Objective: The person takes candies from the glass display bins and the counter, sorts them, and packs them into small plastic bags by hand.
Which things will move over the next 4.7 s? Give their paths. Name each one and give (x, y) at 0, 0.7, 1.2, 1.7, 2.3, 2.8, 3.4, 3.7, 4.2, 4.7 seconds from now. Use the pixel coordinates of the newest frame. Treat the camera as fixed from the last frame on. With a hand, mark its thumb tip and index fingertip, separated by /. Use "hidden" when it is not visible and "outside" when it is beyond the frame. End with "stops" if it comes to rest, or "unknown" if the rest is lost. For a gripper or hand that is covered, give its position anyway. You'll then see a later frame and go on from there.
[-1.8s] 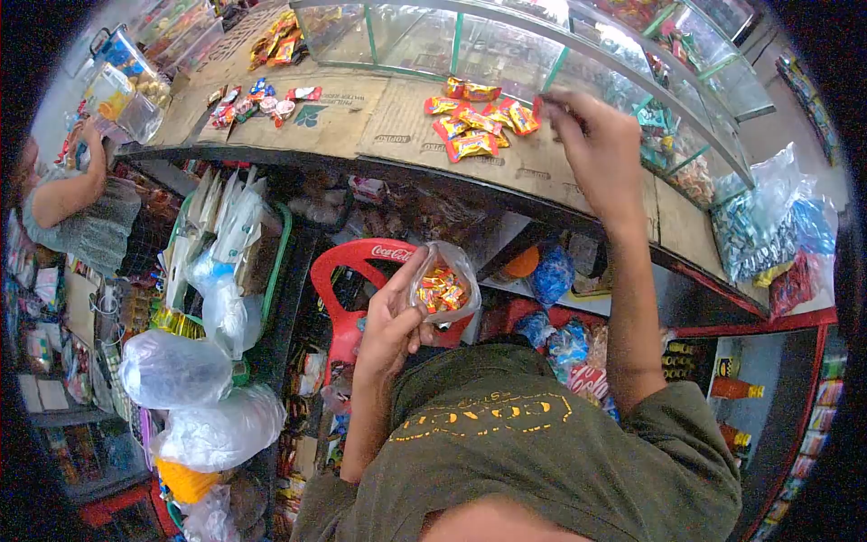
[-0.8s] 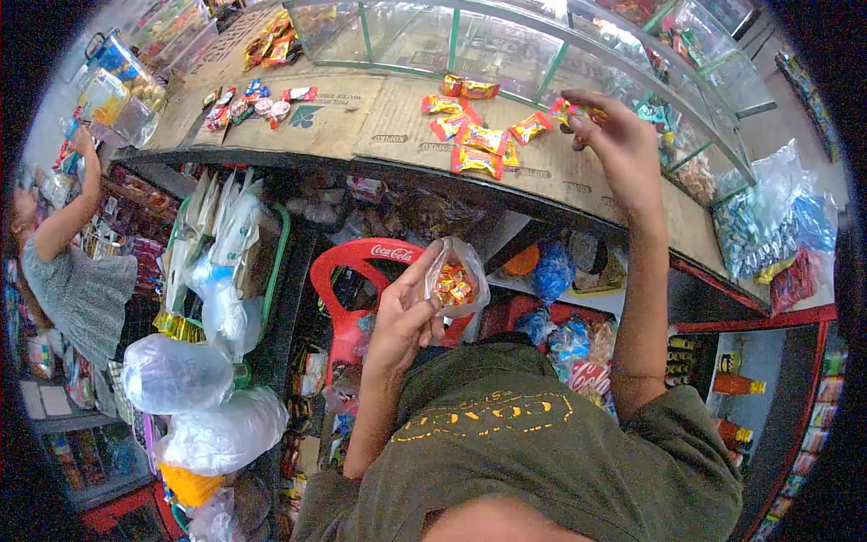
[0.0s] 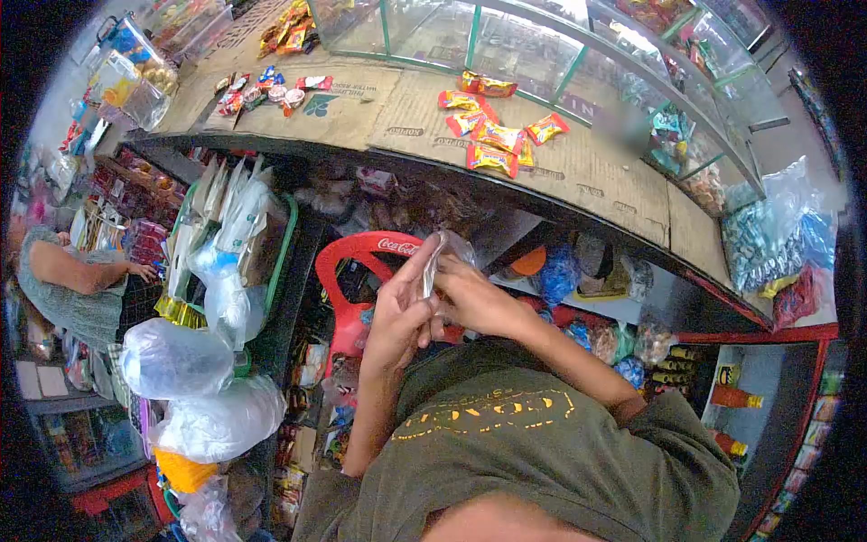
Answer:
small clear plastic bag of candies: (447, 263) (458, 274) (453, 273) (456, 274) (444, 262) (457, 279) (445, 276) (428, 264) (454, 275) (431, 257)
red and yellow wrapped candy: (545, 129) (556, 166) hidden hidden hidden hidden hidden hidden hidden hidden
red and yellow wrapped candy: (492, 159) (492, 159) (492, 159) (510, 147) hidden hidden hidden hidden hidden hidden
red and gold wrapped candy: (493, 87) (493, 87) (493, 87) (493, 87) (493, 87) (508, 95) (530, 107) hidden hidden hidden
red and yellow wrapped candy: (465, 122) (465, 122) (465, 122) (465, 122) (465, 122) (465, 122) (501, 113) hidden hidden hidden
red and yellow wrapped candy: (459, 100) (459, 100) (459, 100) (459, 100) (459, 100) (459, 100) (459, 100) (459, 100) (459, 100) (433, 263)
right hand: (431, 298)/(425, 276) (575, 175)/(573, 155) (503, 186)/(503, 166) (507, 148)/(509, 131) (450, 296)/(437, 279) (481, 114)/(470, 81) (489, 120)/(484, 105) (437, 292)/(424, 279) (476, 93)/(467, 76) (444, 271)/(444, 256)

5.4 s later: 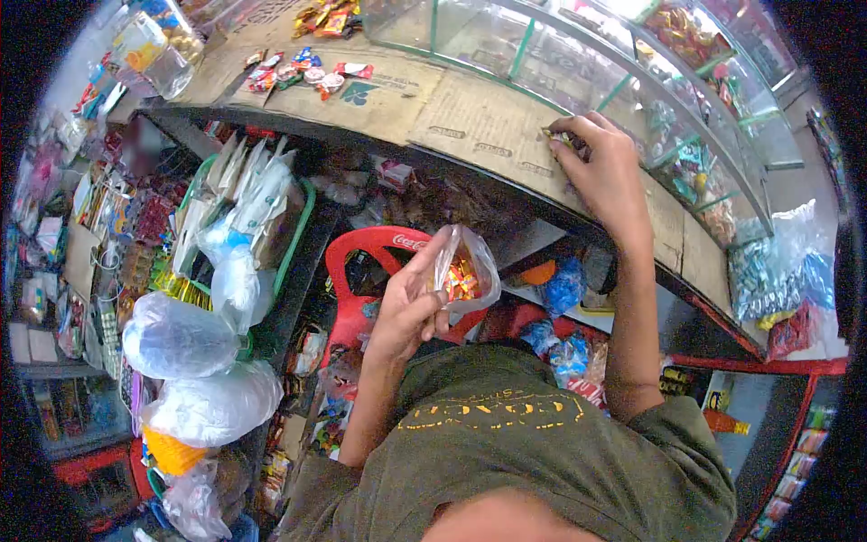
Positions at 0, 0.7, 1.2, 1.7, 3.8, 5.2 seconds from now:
small clear plastic bag of candies: (463, 272) (400, 277) (392, 280) (480, 270) (506, 296) (499, 292)
left hand: (445, 297)/(443, 234) (380, 311)/(380, 243) (377, 311)/(374, 250) (460, 294)/(463, 235) (480, 312)/(498, 257) (471, 306)/(483, 255)
right hand: (563, 143)/(561, 126) (311, 23)/(303, 17) outside outside (686, 9)/outside (597, 119)/(584, 81)

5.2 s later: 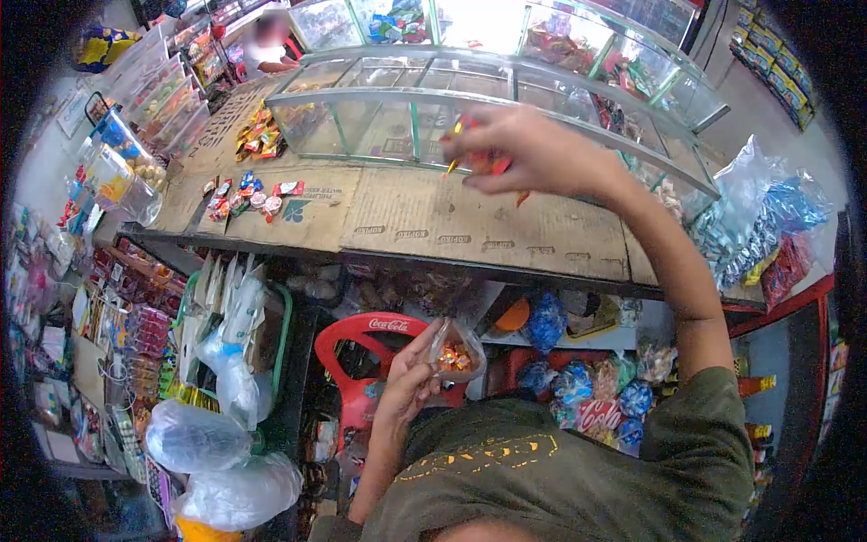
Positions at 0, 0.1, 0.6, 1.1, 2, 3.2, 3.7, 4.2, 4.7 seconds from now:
handful of red and yellow candies: (481, 156) (458, 182) (441, 204) stops
red and yellow wrapped candy: hidden hidden hidden (521, 220) (540, 210) (550, 189) (543, 237) hidden hidden
red and yellow wrapped candy: hidden hidden hidden (476, 239) (476, 239) (476, 239) (476, 239) (476, 239) (493, 221)
right hand: (478, 181)/(456, 150) (459, 209)/(437, 181) (454, 232)/(420, 187) (524, 235)/(511, 190) (549, 224)/(555, 204) (559, 195)/(555, 176) (546, 255)/(548, 240) (463, 324)/(465, 305) (488, 226)/(493, 202)

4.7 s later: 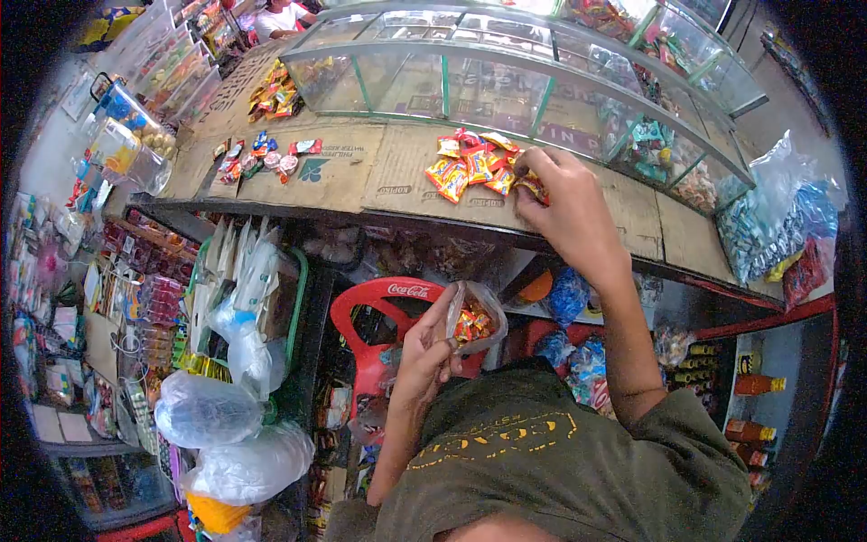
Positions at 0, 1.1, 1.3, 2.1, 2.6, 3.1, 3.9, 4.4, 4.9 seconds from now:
small clear plastic bag of candies: (474, 318) (480, 321) (479, 320) (492, 326) (506, 320) (503, 323) (485, 317) (475, 315) (483, 313)
red and yellow wrapped candy: (530, 186) (549, 164) (568, 177) hidden hidden hidden hidden hidden hidden
red and yellow wrapped candy: (531, 162) (531, 162) (531, 162) (528, 155) (558, 173) (588, 192) stops
red and yellow wrapped candy: (503, 180) (503, 180) (503, 180) (503, 180) (503, 180) (517, 184) (514, 289) hidden hidden
left hand: (453, 345)/(452, 290) (457, 346)/(458, 290) (455, 342)/(455, 288) (468, 350)/(467, 291) (478, 345)/(483, 285) (477, 346)/(480, 288) (460, 340)/(463, 284) (459, 338)/(457, 279) (456, 338)/(456, 279)
right hand: (524, 191)/(531, 165) (550, 188)/(561, 172) (574, 199)/(585, 187) (534, 161)/(534, 142) (535, 182)/(536, 162) (505, 193)/(512, 167) (515, 297)/(504, 286) (486, 322)/(472, 310) (493, 172)/(459, 141)

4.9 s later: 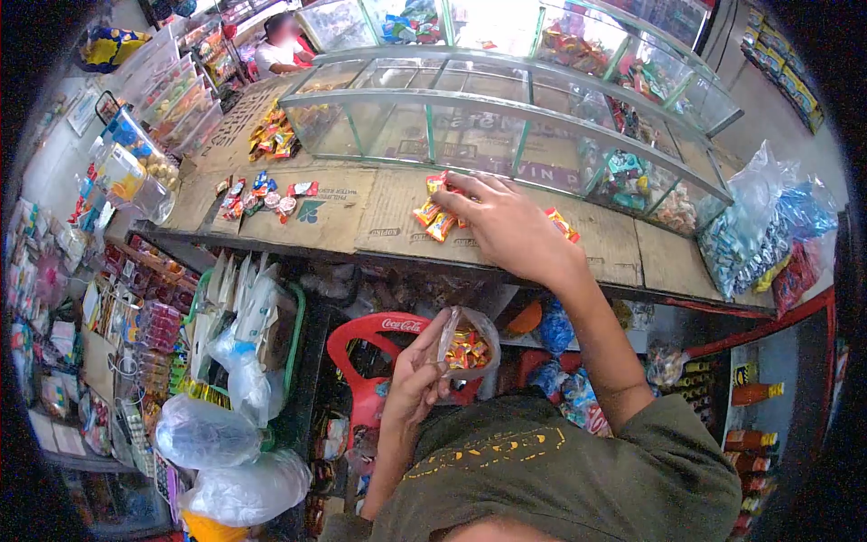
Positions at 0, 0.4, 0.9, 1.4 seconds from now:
red and yellow wrapped candy: (491, 187) (495, 190) (487, 205) (474, 200)
right hand: (473, 214)/(442, 187) (510, 202)/(493, 179) (494, 212)/(486, 187) (483, 194)/(471, 176)

